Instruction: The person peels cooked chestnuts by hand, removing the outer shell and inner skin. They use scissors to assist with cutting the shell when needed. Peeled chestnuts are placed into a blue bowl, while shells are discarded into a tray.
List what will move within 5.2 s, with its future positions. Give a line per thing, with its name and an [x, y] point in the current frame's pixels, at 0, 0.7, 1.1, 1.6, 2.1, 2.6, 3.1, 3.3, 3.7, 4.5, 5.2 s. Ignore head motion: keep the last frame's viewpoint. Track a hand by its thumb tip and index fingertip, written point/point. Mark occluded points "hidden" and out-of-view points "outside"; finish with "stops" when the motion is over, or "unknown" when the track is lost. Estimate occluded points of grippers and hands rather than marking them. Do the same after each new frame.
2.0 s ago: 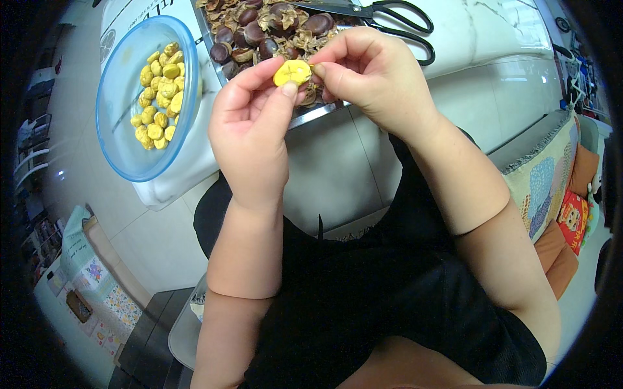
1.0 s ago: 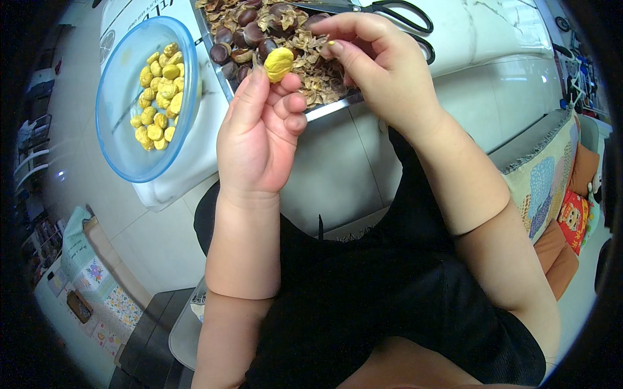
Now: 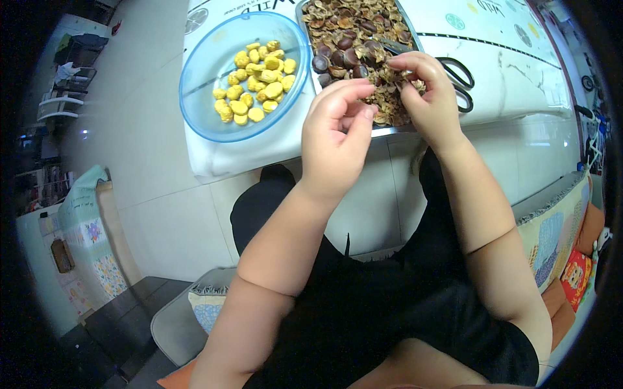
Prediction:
black-handled scissors: [434, 66] [434, 66] [434, 66] [434, 66] [434, 66] [422, 59] [426, 63] [424, 64] [426, 64] stops
brown chestnut in its shell: [360, 73] [360, 73] [360, 73] [360, 73] [360, 73] [360, 73] [360, 73] [360, 73] [360, 73] [359, 116] [378, 102]
left hand: [366, 110]/[366, 86] [336, 129]/[334, 103] [338, 172]/[343, 150] [343, 156]/[343, 136] [353, 114]/[355, 95] [350, 95]/[351, 80] [352, 97]/[358, 81] [357, 97]/[365, 84] [342, 106]/[348, 91] [353, 125]/[353, 108] [368, 110]/[366, 95]
right hand: [409, 82]/[395, 65] [401, 106]/[394, 96] [407, 119]/[403, 107] [383, 120]/[384, 117] [375, 91]/[376, 89] [418, 73]/[418, 67] [434, 81]/[428, 63] [439, 82]/[432, 66] [454, 92]/[446, 75] [446, 89]/[443, 70] [406, 108]/[404, 99]

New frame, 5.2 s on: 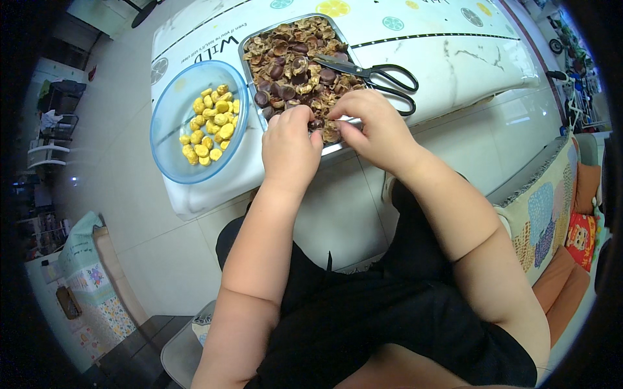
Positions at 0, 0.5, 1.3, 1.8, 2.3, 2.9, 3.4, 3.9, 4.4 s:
left hand: [313, 132]/[308, 118] [315, 134]/[311, 117] [317, 129]/[307, 106] [318, 131]/[309, 114] [314, 133]/[308, 116] [315, 126]/[303, 111] [313, 127]/[307, 106] [320, 128]/[313, 110] [321, 129]/[313, 114]
right hand: [343, 123]/[340, 116] [334, 126]/[332, 120] [321, 121]/[321, 108] [323, 120]/[318, 111] [321, 123]/[318, 116] [329, 108]/[325, 104] [320, 124]/[319, 113] [328, 120]/[320, 110] [327, 118]/[320, 114]

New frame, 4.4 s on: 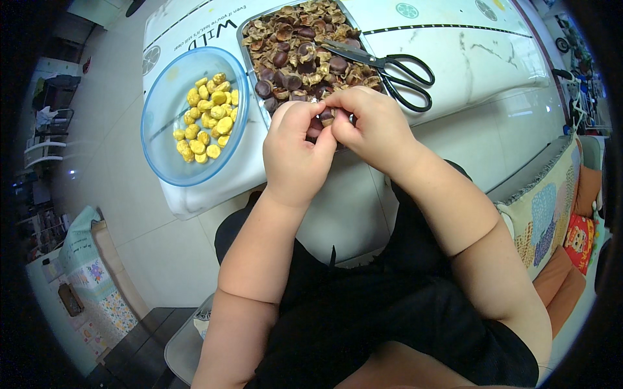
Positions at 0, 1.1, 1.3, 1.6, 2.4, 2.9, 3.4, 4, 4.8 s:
brown chestnut in its shell: [326, 117] [319, 110] [322, 112] [324, 114] [320, 112] [322, 115] [322, 114] [316, 107] [319, 106]
left hand: [331, 124]/[323, 108] [331, 119]/[312, 98] [331, 121]/[313, 103] [332, 125]/[317, 105] [329, 120]/[314, 102] [329, 123]/[317, 107] [330, 123]/[318, 102] [321, 114]/[307, 92] [315, 108]/[312, 102]
right hand: [339, 113]/[331, 107] [335, 108]/[330, 98] [337, 110]/[335, 102] [341, 105]/[337, 98] [332, 110]/[329, 101] [334, 113]/[327, 105] [335, 108]/[329, 100] [330, 105]/[326, 91] [331, 117]/[324, 95]

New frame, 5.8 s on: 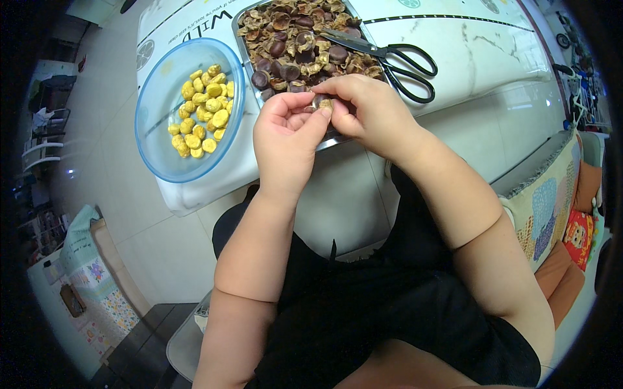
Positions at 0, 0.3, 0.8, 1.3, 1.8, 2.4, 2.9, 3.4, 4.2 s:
brown chestnut in its shell: [322, 103] [322, 103] [318, 98] [316, 97] [311, 93] [316, 98] [315, 100] [315, 97] [319, 103]
left hand: [324, 109]/[312, 96] [324, 108]/[315, 95] [320, 104]/[308, 90] [320, 105]/[308, 87] [308, 96]/[304, 82] [323, 104]/[313, 89] [320, 107]/[308, 90] [317, 104]/[308, 85] [322, 109]/[309, 92]
right hand: [333, 105]/[321, 90] [334, 105]/[322, 90] [336, 99]/[320, 85] [336, 97]/[320, 88] [338, 87]/[332, 75] [329, 99]/[323, 90] [331, 101]/[317, 86] [330, 93]/[322, 86] [329, 101]/[323, 88]

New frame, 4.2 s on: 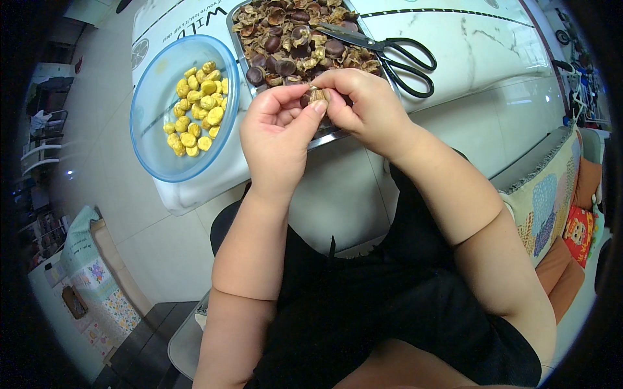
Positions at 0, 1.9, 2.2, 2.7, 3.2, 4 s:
brown chestnut in its shell: [315, 98] [315, 96] [317, 99] [321, 100] [318, 99] [329, 101]
left hand: [318, 104]/[305, 87] [309, 93]/[304, 81] [313, 97]/[306, 83] [315, 101]/[306, 86] [325, 103]/[311, 90] [333, 111]/[325, 83]
right hand: [326, 96]/[319, 83] [325, 91]/[323, 91] [329, 91]/[324, 87] [330, 86]/[320, 84] [331, 86]/[323, 82] [345, 66]/[334, 72]

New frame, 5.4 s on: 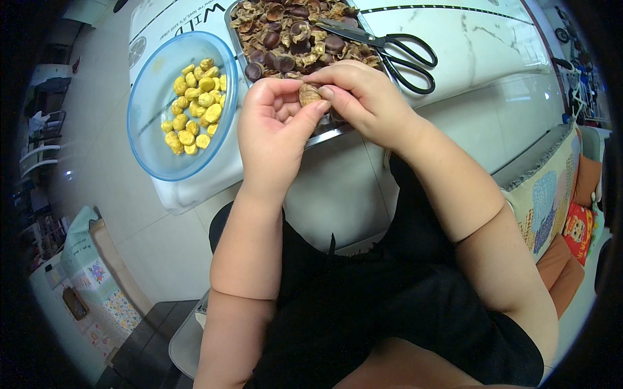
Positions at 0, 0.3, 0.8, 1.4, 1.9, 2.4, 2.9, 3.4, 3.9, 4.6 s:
left hand: [321, 102]/[300, 85] [320, 104]/[303, 87] [319, 102]/[302, 87] [320, 103]/[303, 86] [313, 95]/[300, 74] [319, 101]/[302, 75] [329, 102]/[312, 81] [324, 98]/[319, 78] [300, 88]/[308, 73] [320, 97]/[312, 80]
right hand: [325, 92]/[313, 83] [327, 95]/[316, 85] [326, 98]/[314, 83] [331, 92]/[318, 78] [325, 84]/[316, 78] [328, 89]/[322, 83] [331, 96]/[321, 93] [335, 90]/[333, 92] [329, 81]/[327, 83] [326, 94]/[322, 83]

